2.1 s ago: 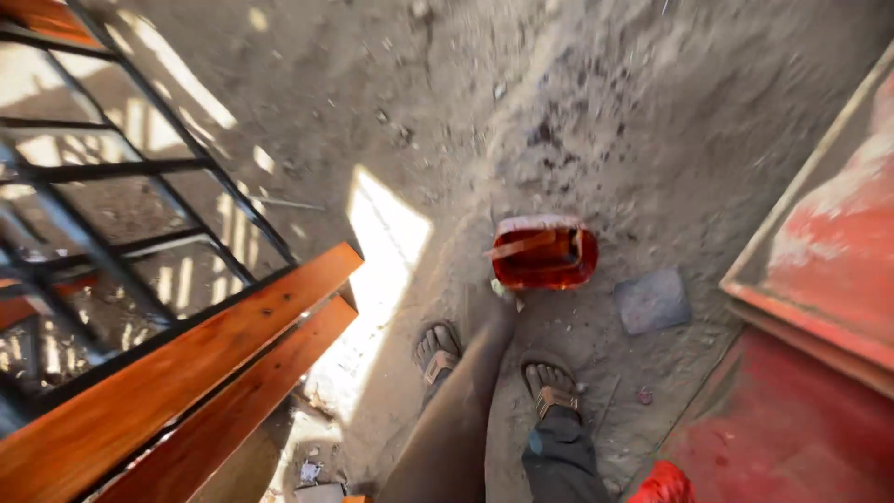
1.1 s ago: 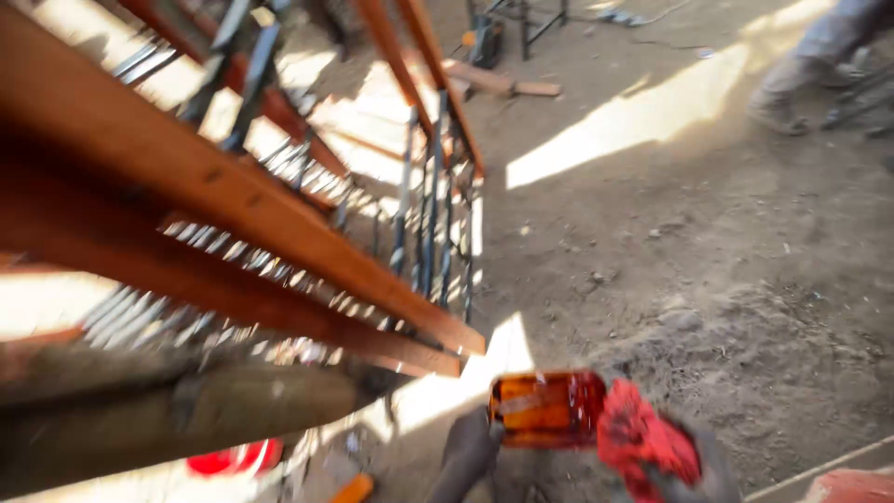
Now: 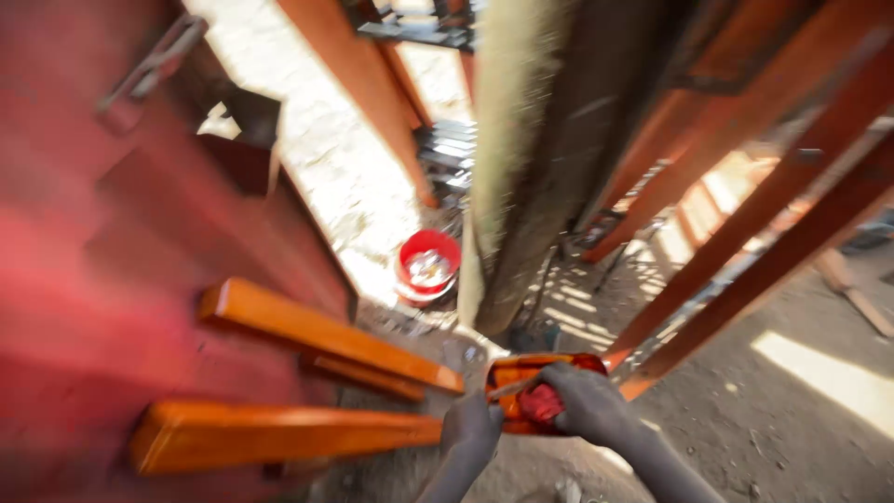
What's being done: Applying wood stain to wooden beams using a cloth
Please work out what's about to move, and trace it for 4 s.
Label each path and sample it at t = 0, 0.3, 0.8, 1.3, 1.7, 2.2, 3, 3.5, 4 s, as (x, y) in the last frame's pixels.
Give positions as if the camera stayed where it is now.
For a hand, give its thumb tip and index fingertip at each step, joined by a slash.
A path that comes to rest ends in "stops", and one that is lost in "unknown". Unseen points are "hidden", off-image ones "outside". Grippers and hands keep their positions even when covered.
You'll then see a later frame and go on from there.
cut plastic container of wood stain: (542, 391) (474, 374) (421, 345) (410, 324) (411, 310) (368, 365) outside outside outside
red cloth: (541, 402) (499, 368) (459, 338) (472, 326) (461, 288) (418, 281) (97, 486) (96, 473) (220, 477)
left hand: (495, 410)/(485, 412) (440, 406)/(435, 406) (410, 391)/(413, 400) (398, 366)/(397, 375) (404, 349)/(408, 359) (368, 419)/(381, 423) outside outside outside
right hand: (555, 417)/(539, 380) (514, 366)/(501, 340) (463, 329)/(437, 322) (480, 318)/(451, 322) (453, 279)/(435, 279) (425, 266)/(394, 262) (101, 459)/(52, 480) (108, 452)/(44, 456) (224, 469)/(206, 439)

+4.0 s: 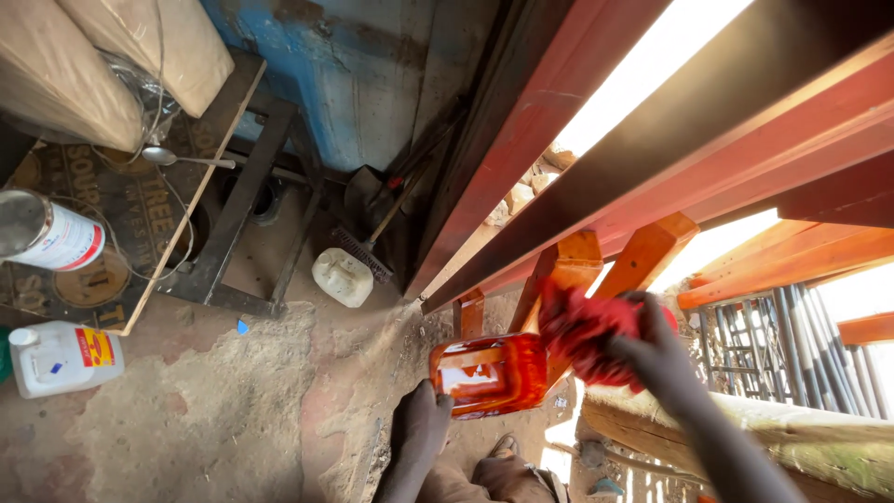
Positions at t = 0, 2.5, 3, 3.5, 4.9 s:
cut plastic container of wood stain: (487, 376) (322, 390) stops
red cloth: (594, 335) hidden hidden (618, 456) (678, 381)
long stained wooden beam: (559, 277) (559, 277) (559, 277) (559, 277) (571, 298)
left hand: (446, 394)/(444, 399) (444, 376)/(447, 393) (548, 318)/(518, 280) (551, 280)/(541, 249) (568, 313)/(572, 292)

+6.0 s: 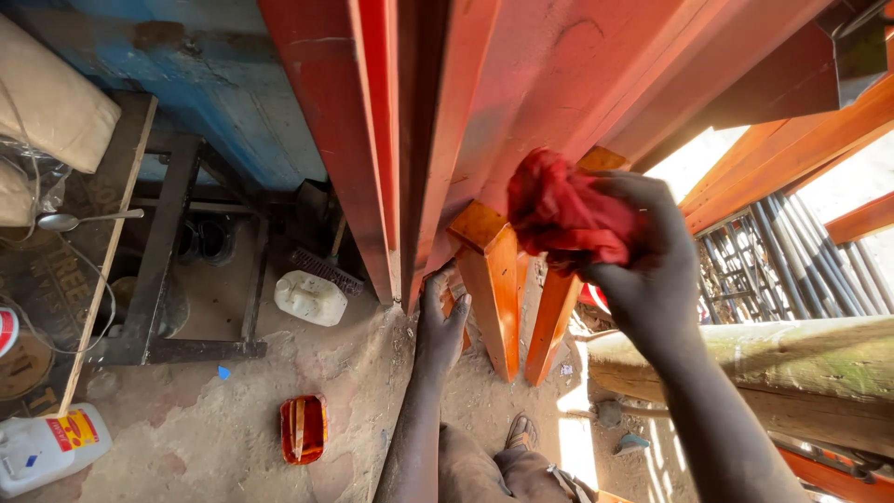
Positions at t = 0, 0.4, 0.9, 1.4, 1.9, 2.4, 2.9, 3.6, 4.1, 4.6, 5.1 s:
red cloth: (570, 214) (590, 245) (579, 286) (506, 228) (501, 224) (507, 318) (592, 241) (713, 238) (748, 242) (753, 233) (765, 252)
long stained wooden beam: (559, 286) (559, 286) (559, 286) (559, 286) (559, 286) (559, 286) (559, 286) (559, 286) (559, 286) (559, 286) (610, 248)
left hand: (465, 286)/(455, 261) (463, 285)/(450, 251) (452, 311)/(440, 273) (472, 313)/(471, 275) (466, 316)/(468, 275) (441, 312)/(455, 277) (440, 305)/(453, 276) (454, 309)/(446, 304) (605, 214)/(608, 173) (595, 218)/(562, 194) (598, 207)/(558, 192)
right hand: (567, 256)/(594, 184) (600, 267)/(624, 217) (593, 319)/(600, 262) (524, 236)/(505, 177) (513, 251)/(501, 192) (513, 345)/(510, 304) (584, 275)/(619, 221) (730, 251)/(732, 209) (772, 257)/(765, 217) (774, 244)/(764, 207) (784, 261)/(775, 225)

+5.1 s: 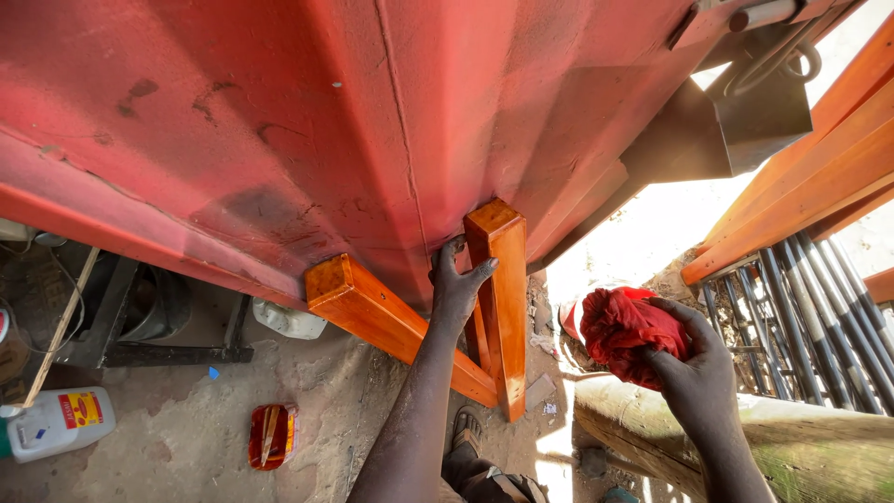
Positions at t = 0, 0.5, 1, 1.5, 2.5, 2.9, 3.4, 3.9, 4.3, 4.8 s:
red cloth: (631, 333) (623, 317) (575, 211) (511, 217) (509, 254) (548, 225) (577, 240) (531, 270) (513, 304) (528, 295)
long stained wooden beam: (503, 305) (503, 299) (505, 302) (505, 313) (524, 303) (533, 292) (503, 308) stops
left hand: (492, 261)/(463, 240) (498, 260)/(463, 244) (504, 258)/(463, 240) (508, 252)/(468, 236) (544, 300)/(496, 268) (538, 303)/(496, 271) (501, 274)/(464, 251) (466, 263)/(457, 244) (452, 308)/(450, 317) (383, 364)/(398, 374)
right hand: (643, 347)/(650, 302) (635, 330)/(638, 287) (588, 210)/(593, 165) (515, 199)/(517, 180) (507, 244)/(497, 210) (561, 236)/(543, 185) (596, 246)/(589, 195) (532, 298)/(542, 257) (515, 324)/(515, 281) (539, 322)/(550, 293)

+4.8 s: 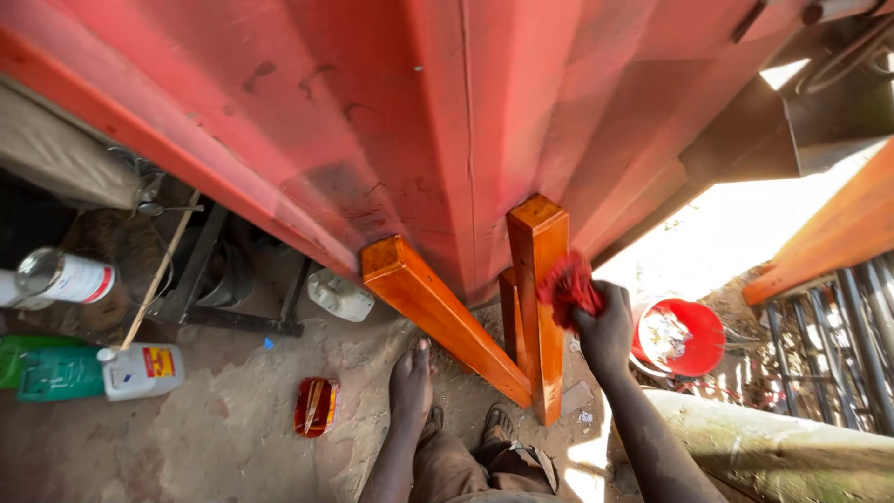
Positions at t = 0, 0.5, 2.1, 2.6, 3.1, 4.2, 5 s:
cut plastic container of wood stain: (314, 407) (314, 407) (314, 407) (313, 407) (164, 396) (105, 238) (96, 237)
red cloth: (568, 288) (571, 268) hidden hidden (235, 326) (42, 201) (83, 222)
left hand: (423, 341)/(436, 353) (402, 441)/(401, 458) (321, 445)/(337, 455) (326, 435)/(329, 433) (154, 432)/(173, 431) (96, 267)/(113, 277) (75, 371)/(92, 370)
right hand: (577, 315)/(591, 288) (573, 266)/(583, 248) unknown

